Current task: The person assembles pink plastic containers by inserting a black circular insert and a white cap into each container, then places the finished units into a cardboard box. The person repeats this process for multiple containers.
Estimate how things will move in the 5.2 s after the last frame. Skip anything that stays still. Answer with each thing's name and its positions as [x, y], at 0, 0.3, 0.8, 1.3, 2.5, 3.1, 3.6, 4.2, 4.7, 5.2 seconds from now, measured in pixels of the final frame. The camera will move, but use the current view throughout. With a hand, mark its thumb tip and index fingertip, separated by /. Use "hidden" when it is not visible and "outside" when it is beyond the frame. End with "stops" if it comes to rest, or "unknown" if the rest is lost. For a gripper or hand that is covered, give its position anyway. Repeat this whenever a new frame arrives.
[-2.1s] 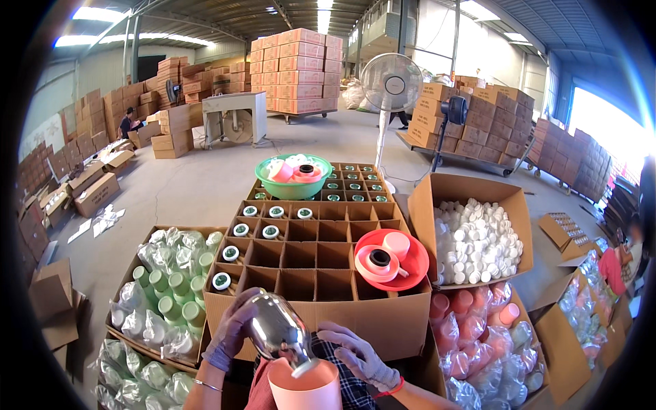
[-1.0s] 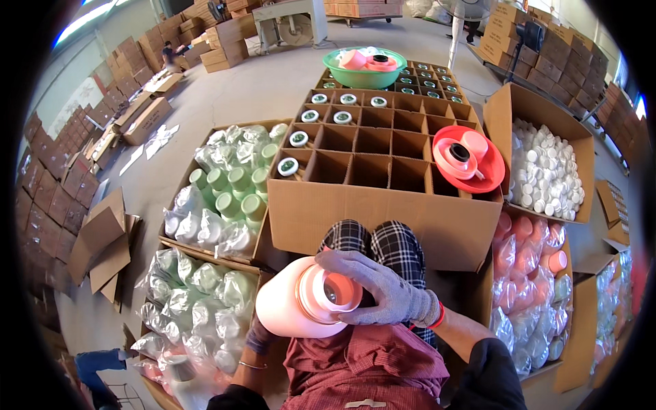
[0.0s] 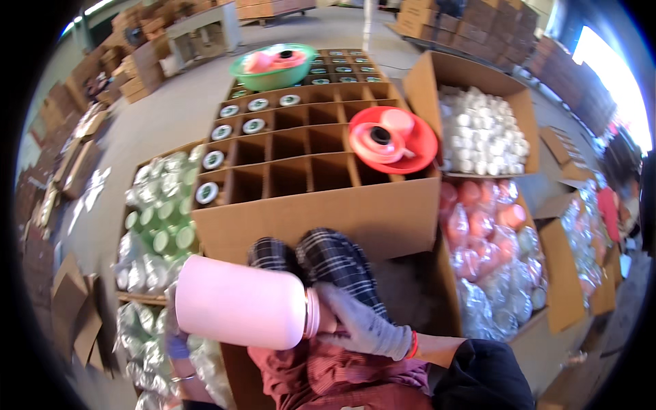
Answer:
pink thermos body with handle: [246, 304] [322, 325] [311, 311] [335, 315] [326, 319] [329, 326] [355, 324] [353, 307] [352, 299] [348, 275]
silver glass thermos liner: [296, 316] [322, 307] [310, 311] [323, 312] hidden hidden hidden hidden hidden hidden
pink round base with black insert: [377, 140] [377, 140] [324, 137] [312, 235] [287, 290] [297, 305] [343, 305] [398, 301] [408, 289] [403, 268]
left hand: [229, 300]/[217, 258] [323, 319]/[333, 299] [271, 218]/[283, 202] [320, 285]/[326, 244] [273, 313]/[286, 288] [297, 330]/[297, 294] [313, 330]/[310, 298] [308, 301]/[311, 278] [309, 284]/[314, 271] [316, 275]/[322, 256]
right hand: [321, 339]/[320, 292] [371, 254]/[370, 242] [335, 155]/[325, 134] [304, 229]/[290, 217] [320, 242]/[312, 241] [300, 283]/[292, 285] [369, 328]/[365, 302] [390, 281]/[384, 251] [389, 270]/[378, 239] [392, 240]/[384, 226]

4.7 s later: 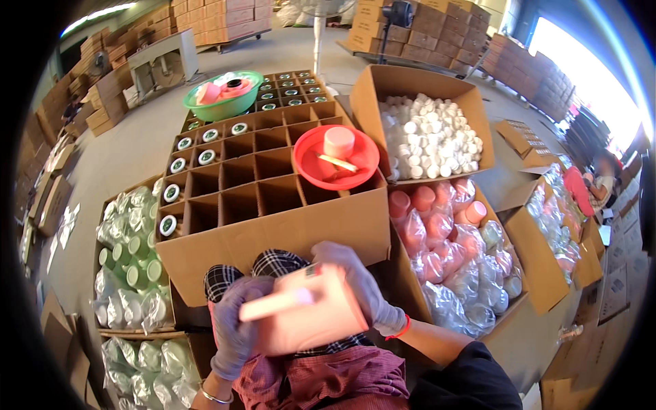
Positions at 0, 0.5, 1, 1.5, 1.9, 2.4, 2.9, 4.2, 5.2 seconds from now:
pink thermos body with handle: [305, 311] [301, 288] [242, 280] [224, 303] [218, 301] [211, 310] [226, 307] [206, 297] [205, 275]
pink round base with black insert: [354, 295] [348, 276] [280, 260] [252, 280] [247, 275] [234, 291] [255, 284] hidden hidden
red-handled pronged tool: hidden [332, 168] [332, 168] [333, 167] [273, 261] [227, 265] [252, 270] [336, 170] [336, 170]
white stopper cap: hidden hidden hidden hidden hidden hidden hidden [412, 171] [268, 263]
left hand: [261, 299]/[266, 288] [265, 291]/[270, 273] [186, 272]/[196, 265] [187, 298]/[181, 287] [201, 276]/[204, 275] [205, 260]/[220, 260] [205, 287]/[210, 282] [206, 329]/[211, 319] [212, 309]/[211, 293]
right hand: [332, 279]/[320, 252] [338, 251]/[329, 239] [296, 206]/[294, 194] [346, 169]/[347, 169] [279, 271]/[261, 263] [262, 294]/[245, 284] [253, 277]/[262, 273] [412, 169]/[417, 168] [283, 180]/[288, 152]

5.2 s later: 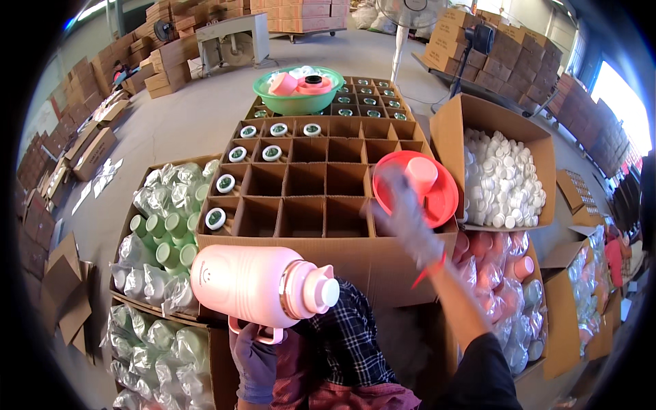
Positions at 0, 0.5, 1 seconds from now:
pink thermos body with handle: [251, 285] [240, 279] [280, 382]
pink cup lid: [420, 174] [308, 292] [319, 323]
left hand: [251, 325]/[254, 307] [246, 322]/[246, 300] [225, 365]/[224, 312]
right hand: [366, 208]/[377, 177] [327, 310]/[312, 320] [309, 314]/[288, 291]

